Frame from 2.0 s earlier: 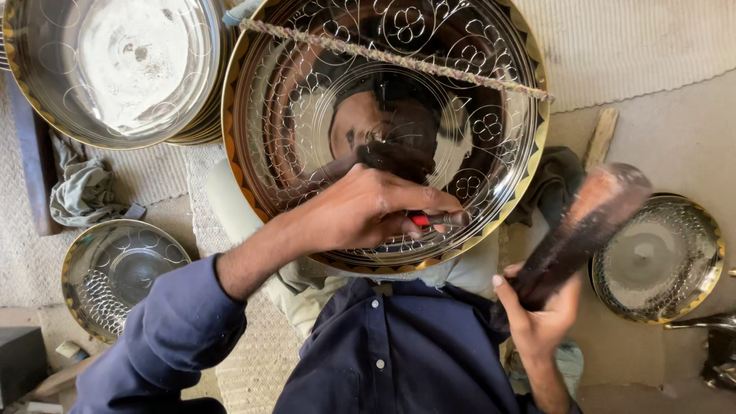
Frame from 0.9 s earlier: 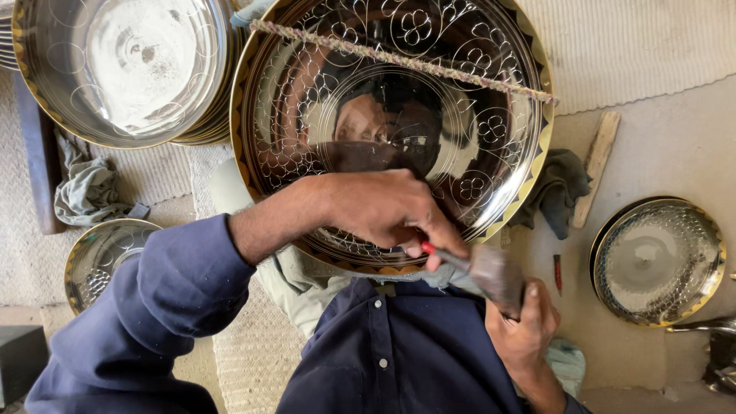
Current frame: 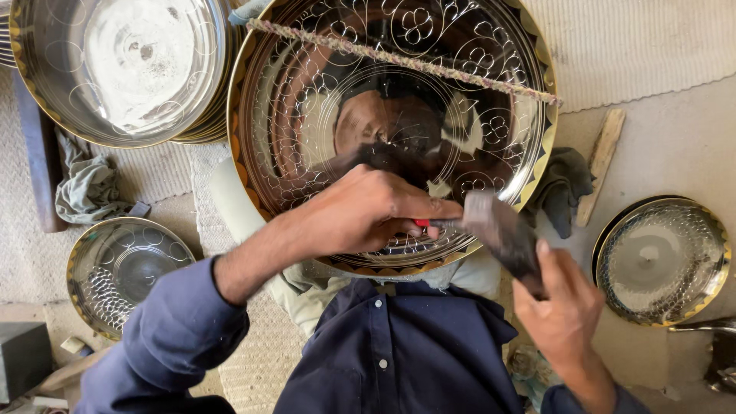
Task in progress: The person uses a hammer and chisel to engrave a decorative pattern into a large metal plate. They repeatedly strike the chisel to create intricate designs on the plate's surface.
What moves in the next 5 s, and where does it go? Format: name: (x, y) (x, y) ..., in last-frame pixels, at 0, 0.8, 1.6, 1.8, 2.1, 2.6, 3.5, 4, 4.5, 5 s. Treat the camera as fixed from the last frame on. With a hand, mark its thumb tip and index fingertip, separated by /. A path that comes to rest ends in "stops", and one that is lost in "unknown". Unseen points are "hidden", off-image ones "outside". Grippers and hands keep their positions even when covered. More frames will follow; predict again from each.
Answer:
dark wooden mallet: (506, 239) (458, 157) (454, 167) (486, 160) (519, 188) (560, 233) (596, 282) (510, 207) (478, 151) (492, 149)
small metal chisel with red band: (437, 223) (373, 190) (376, 206) (397, 196) (427, 204) (450, 229) (457, 243) (428, 207) (370, 192) (405, 191)
left hand: (404, 225)/(453, 216) (385, 202)/(373, 165) (395, 213)/(370, 186) (407, 212)/(398, 175) (416, 220)/(434, 181) (431, 242)/(473, 214) (431, 241)/(485, 238) (412, 217)/(445, 180) (393, 206)/(366, 178) (407, 207)/(409, 179)
right hand: (523, 277)/(564, 246) (551, 205)/(490, 141) (546, 203)/(494, 140) (580, 216)/(509, 149) (572, 237)/(555, 160) (539, 279)/(565, 228) (538, 287)/(589, 276) (549, 248)/(568, 188) (567, 183)/(530, 123) (571, 203)/(516, 139)

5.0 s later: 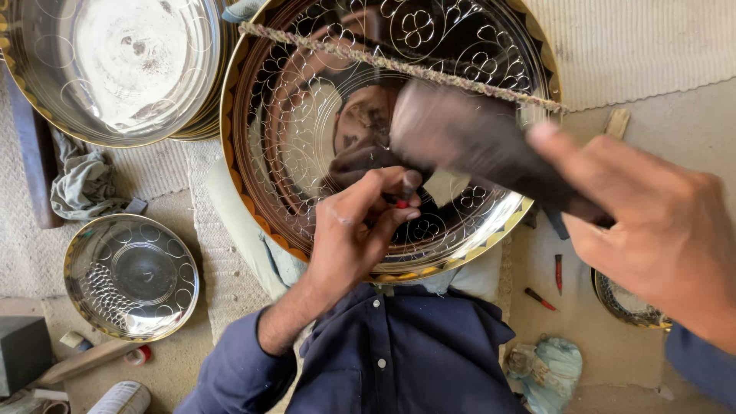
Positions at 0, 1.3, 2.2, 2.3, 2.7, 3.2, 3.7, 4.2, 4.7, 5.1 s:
dark wooden mallet: (495, 149) (521, 279) (504, 166) (494, 161) (489, 157) (514, 165) (537, 175) (528, 132) (612, 243) (582, 238)
small metal chisel with red band: (406, 192) (458, 252) (406, 191) (400, 192) (384, 188) (410, 193) (420, 201) (388, 191) (410, 174) (456, 179)
left hand: (408, 208)/(410, 180) (436, 252)/(488, 257) (395, 207)/(411, 173) (395, 207)/(403, 168) (392, 203)/(387, 170) (402, 209)/(413, 174) (403, 215)/(430, 185) (393, 206)/(386, 180) (416, 190)/(419, 160) (445, 200)/(465, 156)
right hand: (573, 205)/(520, 141) (528, 292)/(576, 282) (554, 218)/(547, 149) (565, 215)/(523, 152) (572, 201)/(534, 128) (572, 227)/(540, 164) (568, 225)/(568, 164) (556, 197)/(578, 119) (511, 243)/(570, 225) (505, 274)/(548, 245)

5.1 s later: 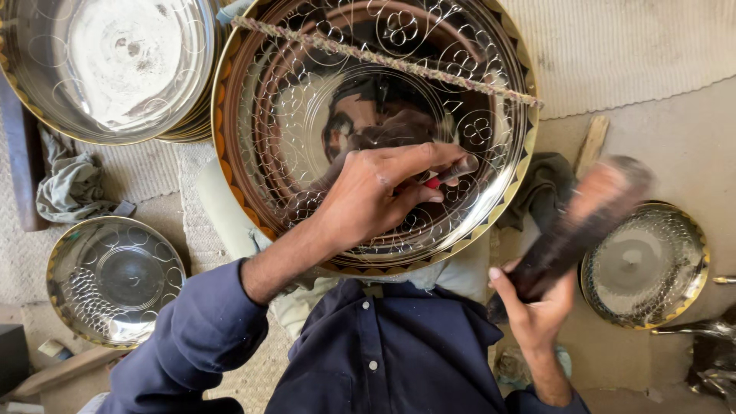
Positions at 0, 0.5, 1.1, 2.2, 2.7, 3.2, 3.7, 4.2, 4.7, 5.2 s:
dark wooden mallet: (572, 236) (674, 282) (598, 203) (532, 203) (683, 199) (522, 130) (493, 137) (693, 155) (540, 214) (555, 233)
small metal chisel with red band: (450, 174) (452, 176) (465, 193) (451, 192) (433, 172) (411, 165) (397, 170) (431, 176) (459, 204) (459, 217)
left hand: (439, 195)/(459, 151) (440, 197)/(462, 153) (443, 204)/(489, 176) (425, 193)/(472, 177) (417, 192)/(441, 146) (403, 184)/(412, 142) (402, 184)/(397, 145) (416, 191)/(441, 154) (436, 214)/(481, 191) (437, 221)/(491, 206)
right hand: (497, 271)/(539, 243) (599, 271)/outside (554, 263)/(602, 207) (544, 253)/(573, 204) (605, 216)/(621, 220) (575, 192)/(562, 120) (580, 189)/(540, 107) (604, 197)/(663, 156) (535, 260)/(588, 212) (524, 267)/(580, 231)

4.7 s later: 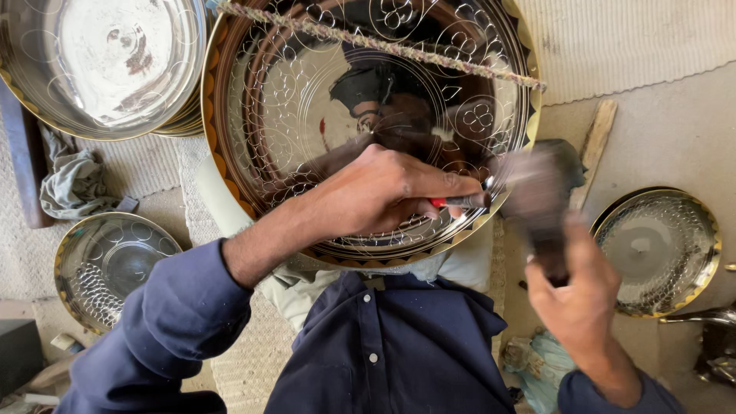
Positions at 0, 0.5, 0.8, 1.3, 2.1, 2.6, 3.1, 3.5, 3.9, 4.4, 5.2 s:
dark wooden mallet: (541, 209) (556, 229) (558, 187) (484, 144) (683, 114) (560, 194) (518, 214) (488, 174) (471, 160) (647, 89) (556, 253)
small metal chisel with red band: (455, 201) (455, 215) (442, 186) (390, 175) (412, 172) (449, 200) (448, 211) (410, 185) (385, 191) (388, 182) (456, 230)
left hand: (433, 211)/(478, 188) (433, 219)/(488, 203) (411, 199)/(451, 163) (393, 193)/(390, 148) (412, 190)/(416, 148) (431, 215)/(467, 185) (422, 218)/(471, 205) (401, 199)/(420, 156) (395, 202)/(388, 166) (400, 197)/(389, 160) (422, 230)/(480, 221)
right hand: (536, 256)/(591, 207) (526, 263)/(583, 227) (540, 232)/(584, 174) (556, 187)/(516, 120) (595, 188)/(644, 136) (540, 251)/(571, 191) (521, 255)/(556, 216) (548, 218)/(540, 152) (583, 186)/(505, 121) (584, 169)/(620, 103) (525, 274)/(569, 244)

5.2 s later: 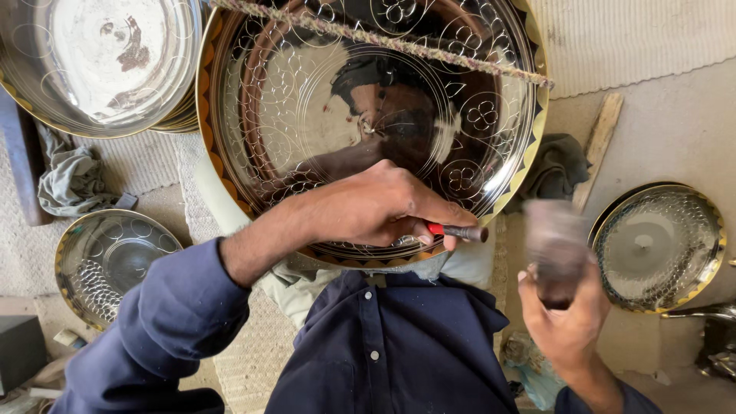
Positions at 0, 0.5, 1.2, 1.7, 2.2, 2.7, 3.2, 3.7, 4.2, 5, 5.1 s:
dark wooden mallet: (555, 253) (560, 191) (469, 158) (496, 167) (554, 217) (521, 275) (520, 197) (623, 125) (545, 196) (537, 232) (523, 216)
small metal chisel with red band: (454, 231) (433, 198) (380, 188) (410, 190) (449, 214) (451, 252) (428, 201) (410, 188) (442, 206) (404, 194) (402, 199)
left hand: (420, 231)/(478, 222) (407, 214)/(443, 178) (395, 205)/(378, 163) (410, 208)/(416, 166) (423, 228)/(465, 198) (424, 253)/(478, 254) (396, 217)/(435, 176) (412, 219)/(412, 169) (428, 235)/(447, 187) (398, 227)/(404, 176) (400, 226)/(405, 177)
right hand: (525, 274)/(569, 244) (536, 244)/(573, 188) (577, 199)/(503, 132) (561, 222)/(533, 148) (545, 272)/(588, 210) (530, 286)/(555, 278) (551, 248)/(555, 181) (588, 210)/(637, 152) (552, 258)/(572, 182) (545, 264)/(574, 225) (557, 253)/(568, 205)

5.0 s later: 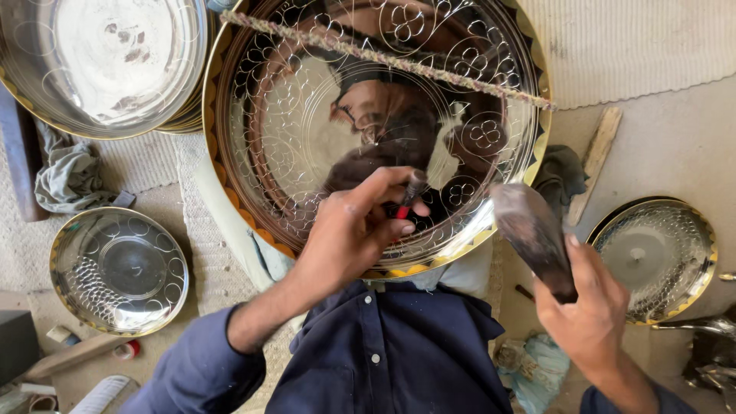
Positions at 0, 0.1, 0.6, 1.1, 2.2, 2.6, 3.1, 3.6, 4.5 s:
dark wooden mallet: (536, 239) (523, 223) (499, 148) (445, 164) (642, 330) (549, 242) (494, 189) (490, 179) (563, 189)
small metal chisel with red band: (408, 198) (406, 202) (390, 202) (368, 211) (445, 237) (440, 229) (391, 200) (389, 199) (434, 216)
left hand: (400, 230)/(409, 180) (403, 229)/(410, 181) (390, 227)/(391, 181) (383, 222)/(357, 192) (416, 248)/(469, 221) (408, 243)/(460, 210) (395, 228)/(389, 173) (400, 225)/(387, 180) (421, 241)/(447, 190)
right hand: (543, 271)/(574, 234) (555, 261)/(568, 214) (553, 221)/(515, 142) (555, 195)/(465, 125) (552, 320)/(666, 304) (532, 296)/(567, 252) (569, 238)/(524, 168) (550, 236)/(524, 147) (554, 262)/(588, 182)

